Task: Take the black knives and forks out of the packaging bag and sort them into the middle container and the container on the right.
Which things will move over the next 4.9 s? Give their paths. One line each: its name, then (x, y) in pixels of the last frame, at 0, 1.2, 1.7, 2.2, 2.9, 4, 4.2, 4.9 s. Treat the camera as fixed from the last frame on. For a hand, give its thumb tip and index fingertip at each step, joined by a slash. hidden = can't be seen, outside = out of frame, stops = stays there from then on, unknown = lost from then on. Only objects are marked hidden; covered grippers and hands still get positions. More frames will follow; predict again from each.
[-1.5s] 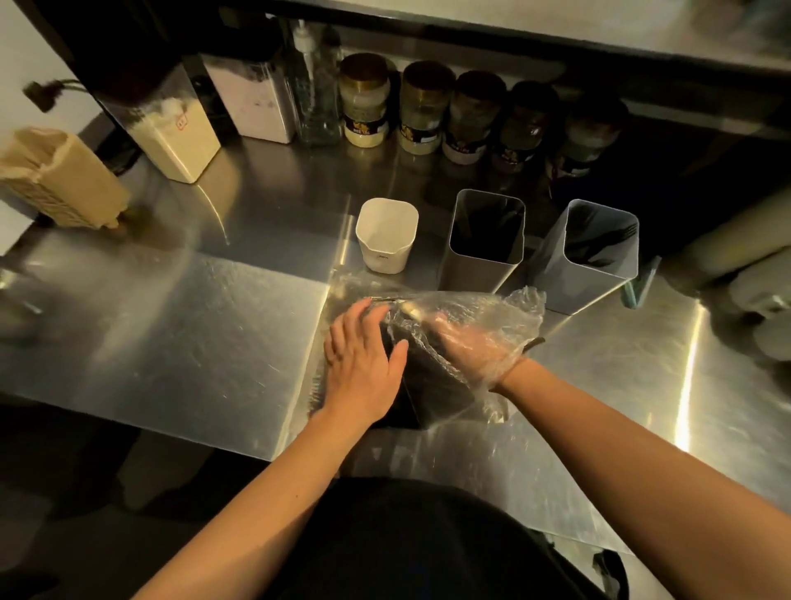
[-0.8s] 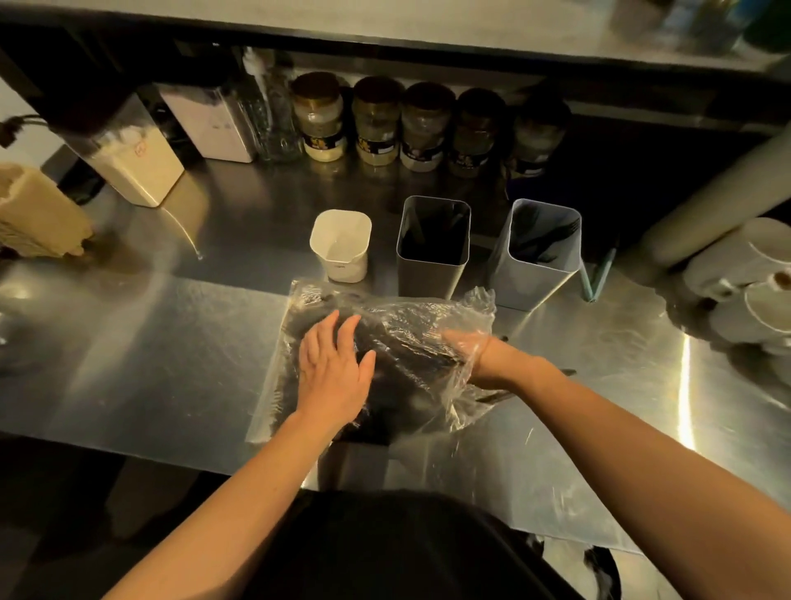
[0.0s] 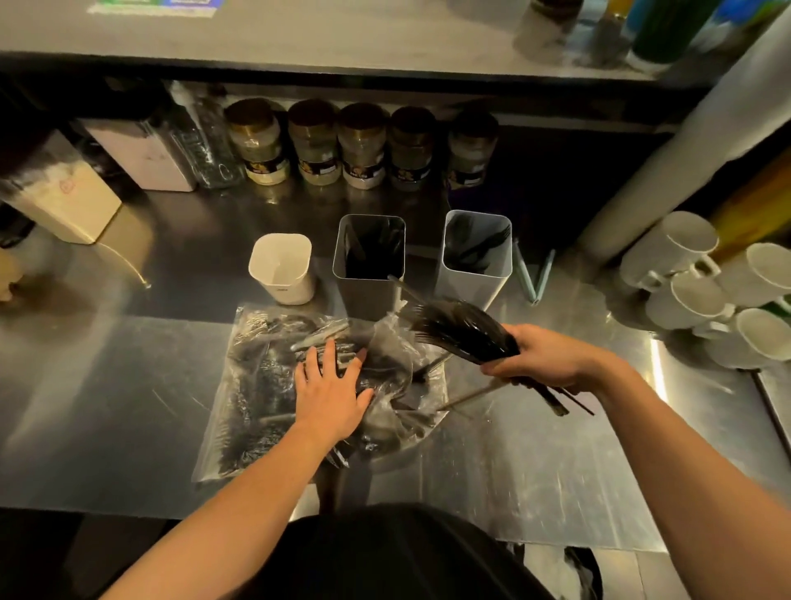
clear plastic packaging bag: (315, 390) (338, 404) stops
bunch of black plastic cutlery: (488, 344) (445, 357) (460, 350) (457, 331) (469, 318) (547, 316) (542, 314) (538, 315)
few black plastic knives: hidden (314, 227) (357, 210) hidden hidden hidden hidden hidden
few black plastic forks: hidden hidden hidden hidden (419, 275) (479, 221) hidden hidden
left hand: (370, 387)/(355, 354) (284, 187)/(293, 200) (349, 160)/(341, 158) (381, 206)/(379, 205) (429, 265)/(434, 264) (494, 220)/(479, 205) (495, 228)/(474, 196) (512, 239)/(518, 226)
right hand: (483, 371)/(482, 360) (420, 370)/(425, 385) (434, 360)/(443, 372) (429, 335)/(429, 345) (445, 315)/(444, 307) (528, 312)/(526, 311) (519, 307)/(513, 308) (518, 295)/(517, 291)

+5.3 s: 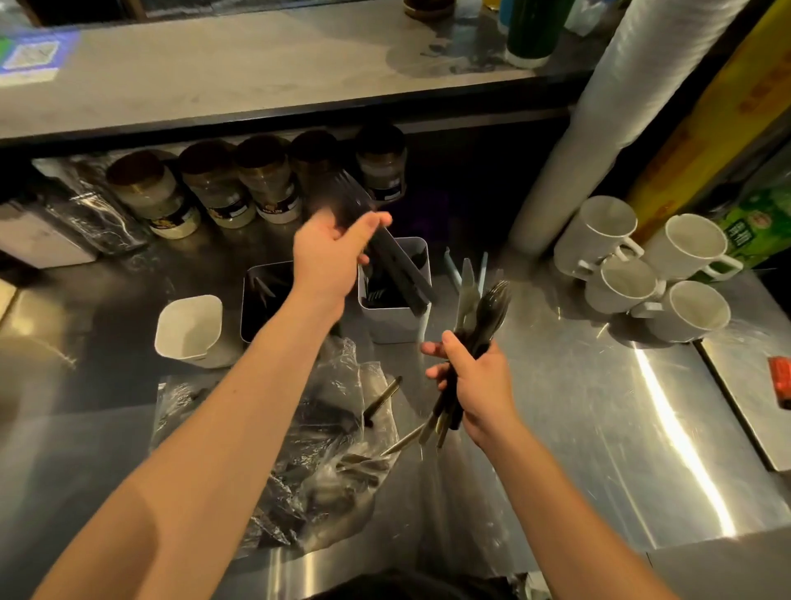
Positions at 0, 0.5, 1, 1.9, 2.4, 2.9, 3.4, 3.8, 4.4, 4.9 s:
bunch of black plastic cutlery: (463, 356) (462, 357) (431, 362) (327, 351) (339, 352) (323, 360) (338, 354) (354, 358) (324, 354) (307, 357)
few black plastic knives: hidden hidden hidden (236, 295) (247, 282) hidden hidden hidden hidden hidden
few black plastic knives: hidden hidden hidden hidden hidden hidden (282, 322) (227, 267) hidden hidden
left hand: (372, 217)/(370, 209) (387, 254)/(380, 244) (414, 281)/(406, 275) (216, 272)/(225, 279) (256, 282)/(251, 260) (316, 310)/(317, 330) (259, 288)/(280, 287) (191, 235)/(207, 223) (311, 302)/(328, 305) (294, 305)/(298, 303)
right hand: (445, 333)/(447, 334) (440, 339)/(438, 340) (404, 341)/(402, 345) (298, 332)/(296, 330) (310, 332)/(312, 339) (294, 336)/(290, 355) (309, 338)/(293, 338) (331, 339)/(320, 342) (294, 337)/(286, 346) (283, 343)/(263, 351)

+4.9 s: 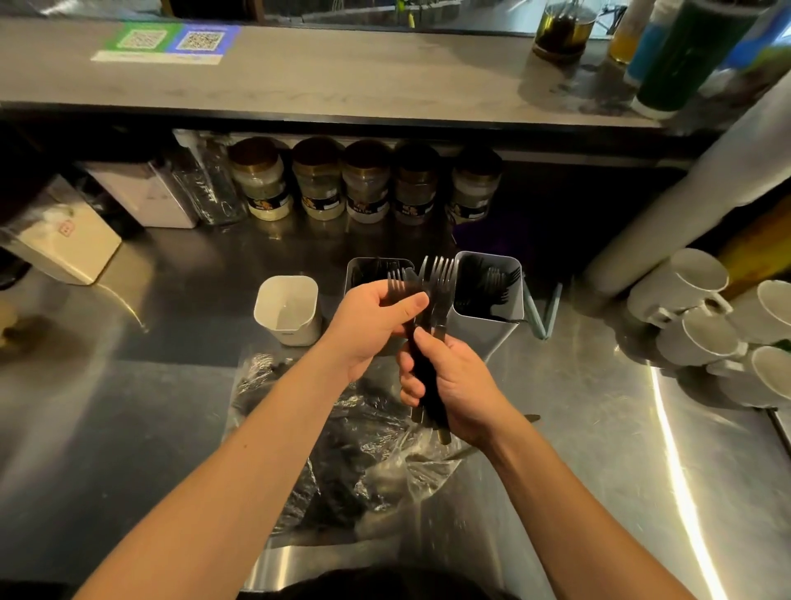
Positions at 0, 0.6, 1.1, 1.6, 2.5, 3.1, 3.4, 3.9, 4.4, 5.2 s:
clear plastic packaging bag: (346, 448) (346, 448) (346, 448) (346, 448) (346, 448) (346, 448) (323, 445) (320, 446) (305, 443) (313, 441)
bunch of black plastic cutlery: (430, 346) (434, 347) (449, 339) (464, 339) hidden hidden hidden hidden hidden hidden
left hand: (422, 297)/(426, 296) (415, 296)/(419, 284) (337, 217)/(336, 213) (385, 271)/(369, 252) (496, 267)/(489, 240) (454, 371)/(446, 367) (402, 454)/(398, 438) (407, 444)/(403, 450) (395, 446)/(394, 429) (259, 436)/(263, 426)
right hand: (412, 329)/(387, 334) (421, 334)/(400, 342) (442, 340)/(434, 358) (459, 340)/(441, 340) (506, 282)/(515, 276) (466, 352)/(464, 355) (439, 446)/(434, 429) (413, 449)/(396, 466) (369, 439)/(353, 458) (340, 463)/(333, 425)

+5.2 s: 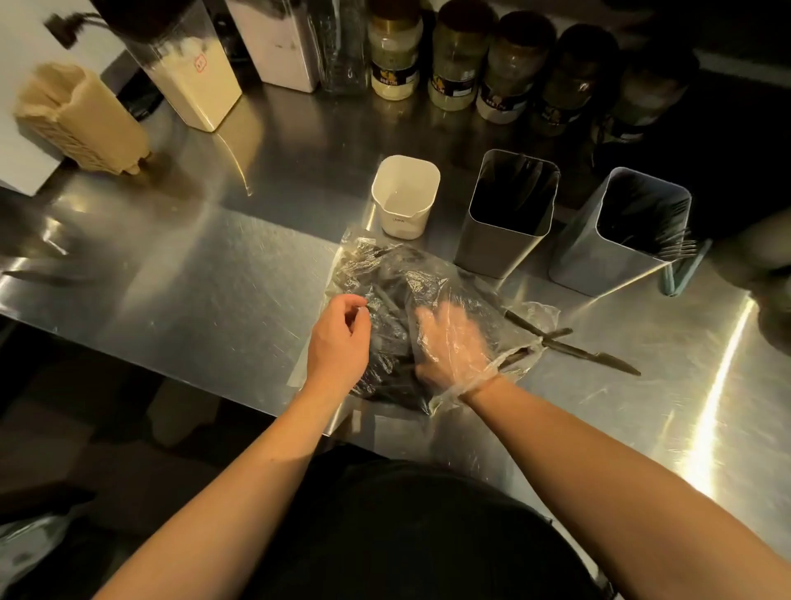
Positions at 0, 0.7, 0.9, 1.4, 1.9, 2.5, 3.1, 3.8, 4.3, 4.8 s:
clear plastic packaging bag: (408, 328) (408, 325) (407, 326) (413, 331) (406, 327) (402, 331) (421, 343) stops
bunch of black plastic cutlery: hidden hidden hidden (487, 319) (543, 346) (602, 317) (588, 315) (672, 338) (678, 339) (667, 338)
few black plastic forks: hidden hidden hidden hidden hidden hidden (569, 239) (664, 177) hidden hidden
left hand: (362, 308)/(366, 300) (381, 323)/(366, 303) (370, 320)/(357, 301) (473, 327)/(469, 280) (436, 304)/(419, 279) (452, 338)/(446, 300) (570, 197)/(554, 184) (696, 134)/(689, 124) (726, 272)/(720, 230) (736, 184)/(747, 154)
right hand: (425, 356)/(424, 320) (439, 322)/(439, 310) (443, 318)/(445, 317) (478, 333)/(468, 304) (553, 375)/(551, 356) (602, 358)/(610, 348) (569, 344)/(570, 321) (636, 353)/(650, 344) (642, 327)/(664, 319) (628, 338)/(650, 328)

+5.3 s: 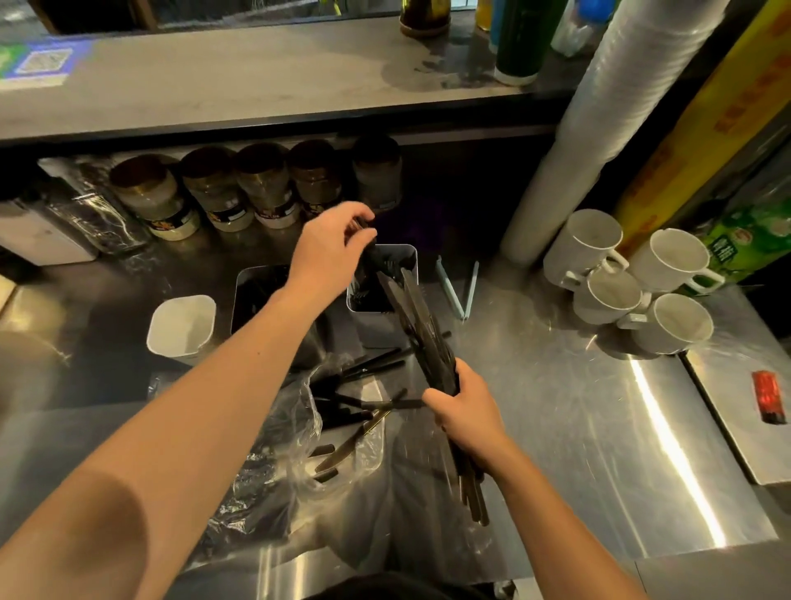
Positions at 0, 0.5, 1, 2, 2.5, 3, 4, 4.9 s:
bunch of black plastic cutlery: (442, 384) (435, 381) (387, 388) (351, 386) (349, 384) (354, 393) (339, 378) (352, 378)
few black plastic knives: hidden (400, 294) (334, 296) (235, 281) hidden hidden hidden hidden
black plastic knife: hidden hidden hidden hidden (302, 313) (206, 252) hidden hidden
left hand: (366, 225)/(369, 210) (398, 266)/(406, 273) (333, 271)/(358, 274) (232, 260)/(227, 247) (289, 276)/(304, 274) (148, 209)/(156, 198) (293, 293)/(311, 292) (310, 279)/(307, 282)
right hand: (421, 397)/(428, 386) (410, 390)/(411, 374) (360, 403)/(365, 391) (329, 393)/(321, 382) (326, 391)/(328, 381) (333, 396)/(331, 388) (310, 369)/(319, 362) (327, 359)/(329, 362)

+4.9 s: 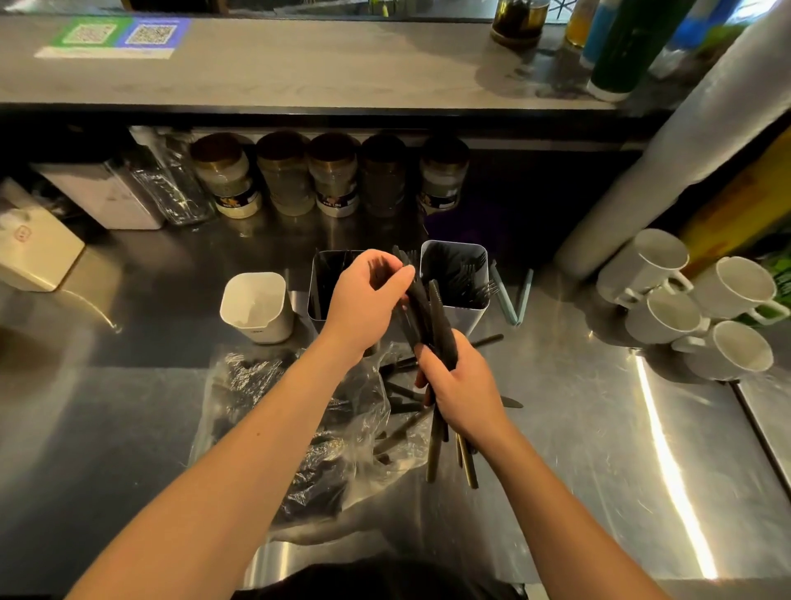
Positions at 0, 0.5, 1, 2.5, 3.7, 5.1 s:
bunch of black plastic cutlery: (439, 365) (459, 368) (512, 376) (424, 384) (431, 380) (477, 320)
few black plastic forks: (402, 297) (406, 247) (455, 238) hidden hidden hidden
left hand: (408, 267)/(406, 269) (377, 199)/(376, 208) (460, 229)/(452, 227) (318, 236)/(327, 225) (312, 220)/(307, 216) (427, 350)/(425, 368)
right hand: (416, 345)/(417, 348) (438, 347)/(437, 350) (499, 353)/(498, 361) (406, 339)/(400, 348) (408, 333)/(402, 340) (470, 266)/(465, 270)

